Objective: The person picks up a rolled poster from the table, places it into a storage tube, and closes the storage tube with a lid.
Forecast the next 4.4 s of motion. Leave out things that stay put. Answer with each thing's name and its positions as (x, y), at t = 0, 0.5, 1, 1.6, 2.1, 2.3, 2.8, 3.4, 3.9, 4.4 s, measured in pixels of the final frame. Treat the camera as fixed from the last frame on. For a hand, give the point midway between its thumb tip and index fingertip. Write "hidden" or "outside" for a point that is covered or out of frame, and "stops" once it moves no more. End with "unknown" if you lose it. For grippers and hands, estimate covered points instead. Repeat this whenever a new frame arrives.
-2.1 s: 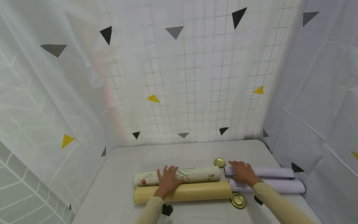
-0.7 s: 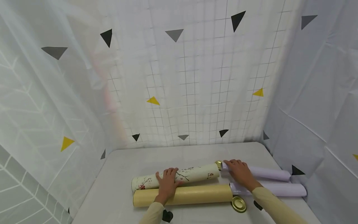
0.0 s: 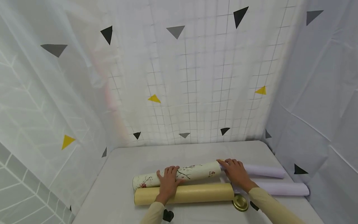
rolled white poster: (252, 170) (248, 169) (246, 168) (245, 169) (236, 169) (232, 169) (228, 169) (228, 170) (224, 168) (223, 168)
right hand: (225, 166) (222, 166) (227, 167) (242, 170) (235, 170) (231, 170) (231, 170) (242, 170) (234, 168) (228, 168)

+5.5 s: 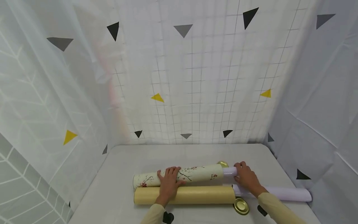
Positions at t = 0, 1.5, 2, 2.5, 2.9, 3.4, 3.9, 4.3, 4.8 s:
right hand: (239, 173) (224, 177) (223, 177) (223, 177) (222, 177) (228, 171) (228, 172) (228, 175) (227, 175)

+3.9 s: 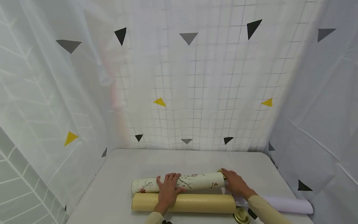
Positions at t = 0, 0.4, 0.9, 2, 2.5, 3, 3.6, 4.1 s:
gold metal lid: (221, 171) (221, 171) (221, 171) (226, 178) stops

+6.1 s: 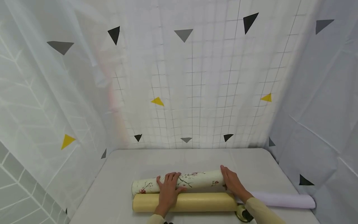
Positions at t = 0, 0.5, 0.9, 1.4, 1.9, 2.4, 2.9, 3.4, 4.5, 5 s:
left hand: (188, 182) (187, 181) (187, 181) (187, 181) (187, 181) (187, 182) (187, 182) (186, 181) (186, 181) (195, 190)
right hand: (225, 170) (221, 169) (218, 170) (218, 171) (219, 171) (219, 170) (218, 171) (214, 175) stops

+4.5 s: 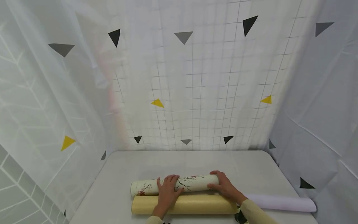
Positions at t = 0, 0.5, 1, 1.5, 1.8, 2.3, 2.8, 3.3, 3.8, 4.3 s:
left hand: (185, 183) (194, 192) (198, 207) (196, 206) (195, 206) (194, 206) (194, 205) (194, 205) (194, 203) (193, 201)
right hand: (213, 180) (213, 179) (216, 177) (230, 180) (235, 189) (242, 200) (236, 196) stops

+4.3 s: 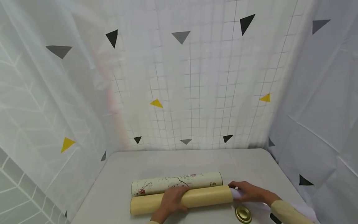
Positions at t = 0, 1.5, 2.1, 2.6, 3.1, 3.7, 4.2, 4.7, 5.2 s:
rolled white poster: (270, 203) (258, 200) (248, 198) (245, 198) (235, 198) (237, 197) (236, 197) (235, 194) (236, 194)
right hand: (233, 195) (237, 199) (237, 198) (245, 200) (235, 199) (255, 198) (259, 197) (247, 195) (242, 195)

